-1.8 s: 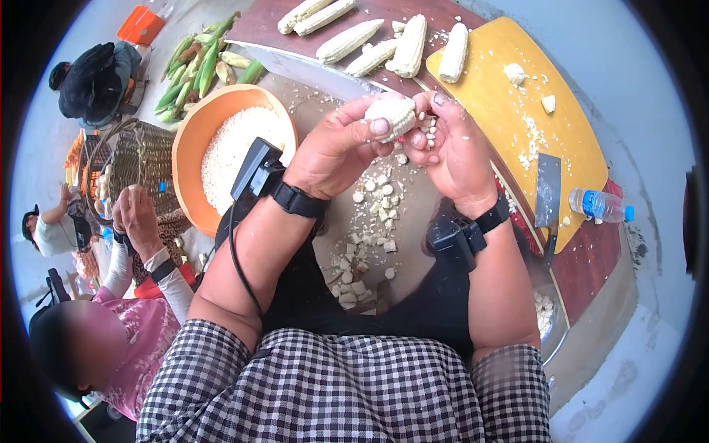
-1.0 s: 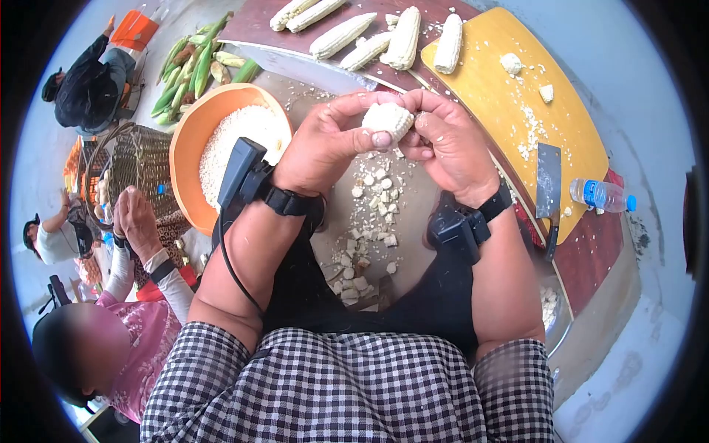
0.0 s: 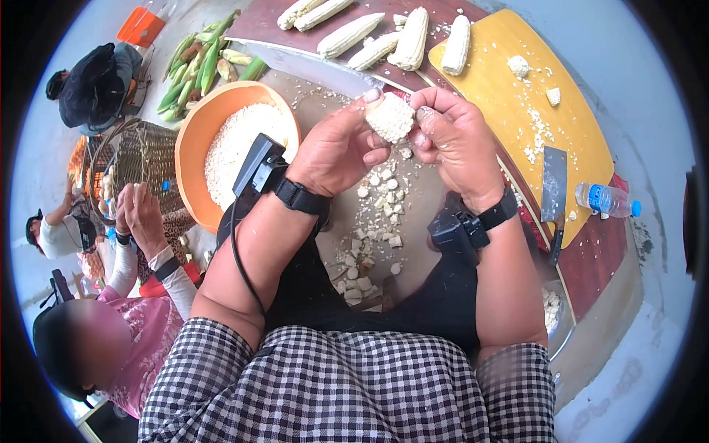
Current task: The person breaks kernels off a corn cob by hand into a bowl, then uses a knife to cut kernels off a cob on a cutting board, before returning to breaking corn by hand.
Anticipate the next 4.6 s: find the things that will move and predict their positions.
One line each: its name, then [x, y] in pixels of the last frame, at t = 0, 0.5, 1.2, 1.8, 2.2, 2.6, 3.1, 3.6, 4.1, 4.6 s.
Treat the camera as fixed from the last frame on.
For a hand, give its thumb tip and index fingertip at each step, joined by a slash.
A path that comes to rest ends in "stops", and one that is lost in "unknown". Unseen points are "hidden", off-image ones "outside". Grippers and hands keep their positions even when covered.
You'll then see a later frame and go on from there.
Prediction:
short white corn cob piece: [390, 117] [370, 118] [362, 123] [361, 120] [369, 108] [381, 101] [314, 93] [351, 90] [389, 88] [484, 150]
handful of white corn kernels: [426, 126] [416, 119] [405, 127] [401, 142] [410, 135] [423, 120] [427, 120] [147, 165] hidden hidden
left hand: [365, 97]/[392, 98] [356, 94]/[377, 99] [352, 100]/[365, 105] [346, 98]/[366, 103] [350, 91]/[380, 97] [361, 92]/[380, 95] [308, 94]/[322, 91] [329, 103]/[341, 105] [379, 92]/[387, 86] [484, 150]/[488, 140]
right hand: [418, 109]/[411, 108] [392, 117]/[393, 118] [380, 122]/[378, 124] [390, 115]/[383, 117] [404, 104]/[392, 108] [427, 98]/[411, 102] [433, 99]/[427, 95] [128, 122]/[145, 117] [506, 144]/[494, 128] [550, 240]/[571, 228]

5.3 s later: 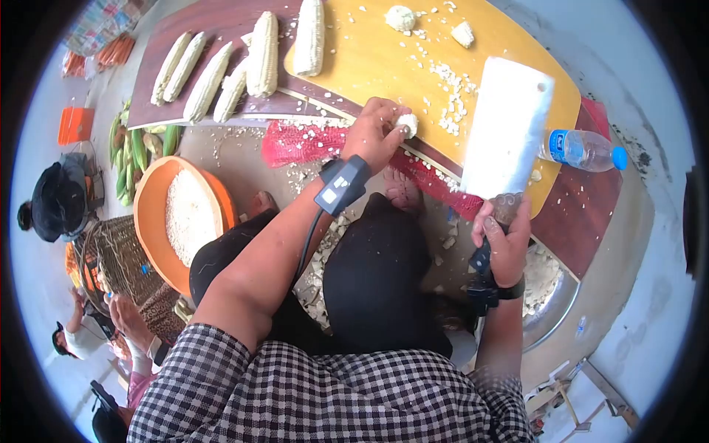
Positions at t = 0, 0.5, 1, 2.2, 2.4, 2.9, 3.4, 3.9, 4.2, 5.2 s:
steel cleaver with dark handle: [506, 144] [425, 109] [412, 106] [407, 98] [402, 91] [422, 99] [408, 103] [404, 100] [408, 92] [412, 95]
left hand: [400, 127]/[402, 111] [405, 117]/[402, 107] [410, 117]/[401, 106] [408, 118]/[402, 106] [407, 120]/[400, 107] stops
right hand: [488, 218]/[499, 192] [443, 176]/[452, 138] [435, 179]/[439, 141] [429, 156]/[431, 133] [423, 152]/[427, 131] [439, 166]/[447, 132] [434, 174]/[440, 137] [432, 174]/[437, 136] [430, 165]/[434, 131] [430, 148]/[433, 128]

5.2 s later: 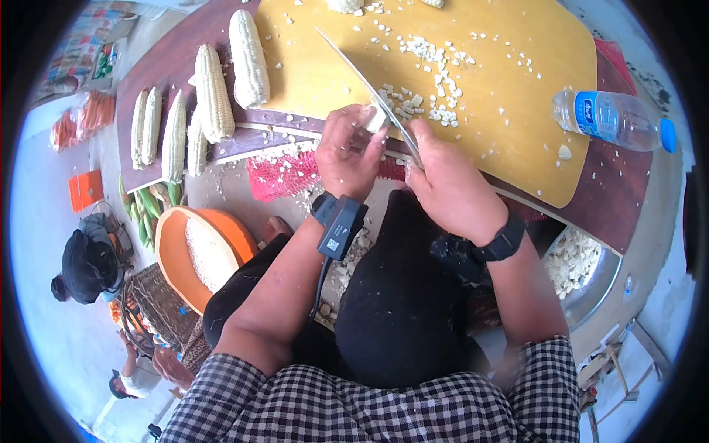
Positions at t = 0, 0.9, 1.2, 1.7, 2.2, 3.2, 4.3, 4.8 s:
steel cleaver with dark handle: [376, 96] [402, 93] [410, 99] [391, 88] [407, 90] [404, 96] [385, 86] [399, 91]
left hand: [382, 133]/[373, 110] [393, 132]/[382, 116] [392, 133]/[382, 115] [394, 133]/[383, 115] [394, 137]/[384, 109] [397, 134]/[379, 114] [393, 132]/[381, 112] [384, 135]/[377, 105]
right hand: [415, 163]/[415, 133] [433, 182]/[432, 139] [436, 184]/[435, 149] [426, 155]/[421, 131] [434, 170]/[432, 135] [433, 182]/[434, 143] [424, 149]/[421, 131] [431, 172]/[432, 135]

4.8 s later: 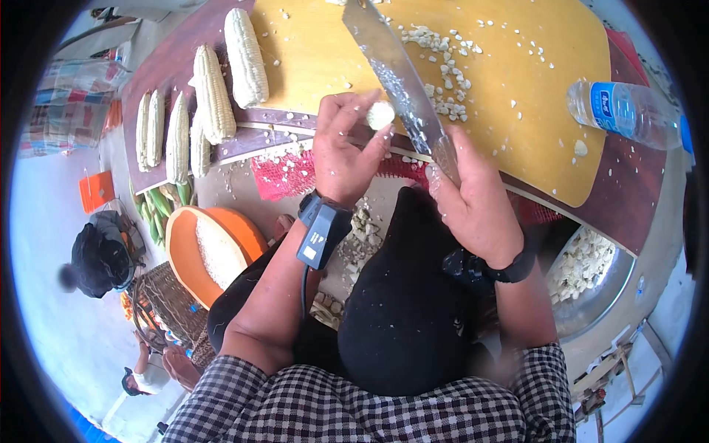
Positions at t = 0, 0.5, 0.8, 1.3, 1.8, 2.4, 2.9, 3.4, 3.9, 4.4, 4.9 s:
steel cleaver with dark handle: [399, 84] [396, 86] [395, 89] [372, 86] [378, 86] [375, 83] [377, 61] [370, 80] [357, 89] [350, 92] [345, 97]
left hand: [387, 132]/[377, 99] [389, 131]/[373, 113] [389, 131]/[373, 113] [389, 131]/[374, 114] [389, 131]/[372, 114] [389, 132]/[373, 112] [380, 129]/[374, 107] [385, 134]/[372, 104] [387, 129]/[373, 111] stops
right hand: [436, 172]/[436, 131] [435, 174]/[437, 131] [433, 177]/[435, 131] [422, 178]/[419, 132] [428, 175]/[424, 134] [422, 166]/[416, 126] [413, 129]/[418, 102] [421, 165]/[422, 124] [423, 175]/[411, 133] [419, 179]/[410, 137] [427, 183]/[417, 148]

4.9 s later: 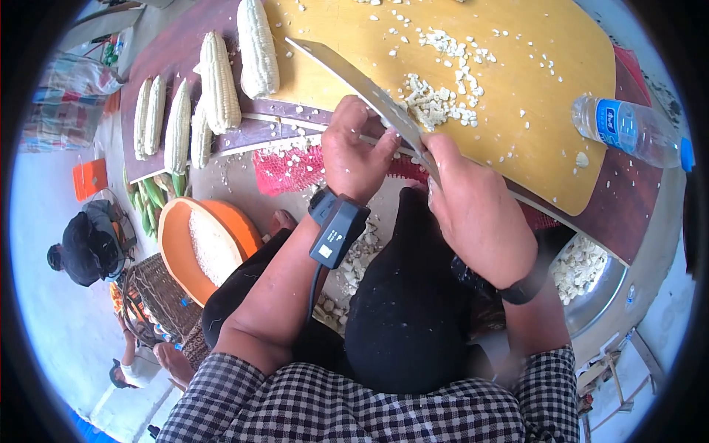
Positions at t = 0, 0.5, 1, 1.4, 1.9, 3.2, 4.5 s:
short white corn cob piece: [388, 121] [393, 115] [392, 117] [380, 108] [354, 129] [313, 282] [309, 295]
steel cleaver with dark handle: [366, 94] [385, 86] [376, 68] [434, 51] [536, 79] [486, 98] [544, 114]
left hand: [395, 134]/[386, 114] [398, 129]/[386, 110] [399, 128]/[383, 111] [378, 118]/[372, 98] [344, 124]/[353, 114] [288, 274]/[312, 259] [289, 294]/[311, 270]
right hand: [442, 186]/[435, 151] [448, 170]/[439, 132] [424, 140]/[423, 113] [455, 137]/[453, 97] [531, 167]/[547, 124] [494, 187]/[516, 143] [515, 183]/[537, 135]

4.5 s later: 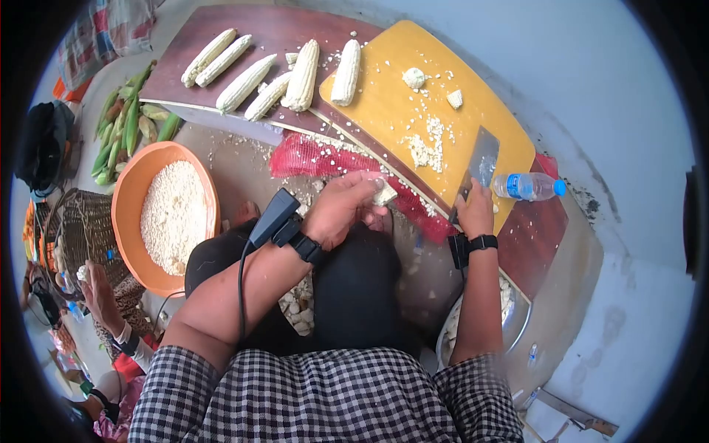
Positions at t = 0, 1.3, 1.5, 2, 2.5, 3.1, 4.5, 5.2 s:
tapered white corn cob piece: [454, 99] [454, 99] [454, 99] [448, 74] [459, 115] [363, 219] [328, 171] [333, 160]
left hand: [380, 185]/[387, 182] [381, 227]/[384, 228] [370, 214]/[373, 220] [332, 191]/[348, 178] [325, 187]/[337, 178] [321, 299]/[329, 225] [281, 180]/[309, 154] [294, 187]/[295, 156]
right hand: [459, 198]/[474, 177] [485, 238]/[479, 233] [472, 150]/[470, 144] [443, 90]/[449, 66] [456, 120]/[456, 107] [331, 299]/[336, 250] [316, 207]/[321, 153] [312, 198]/[323, 146]

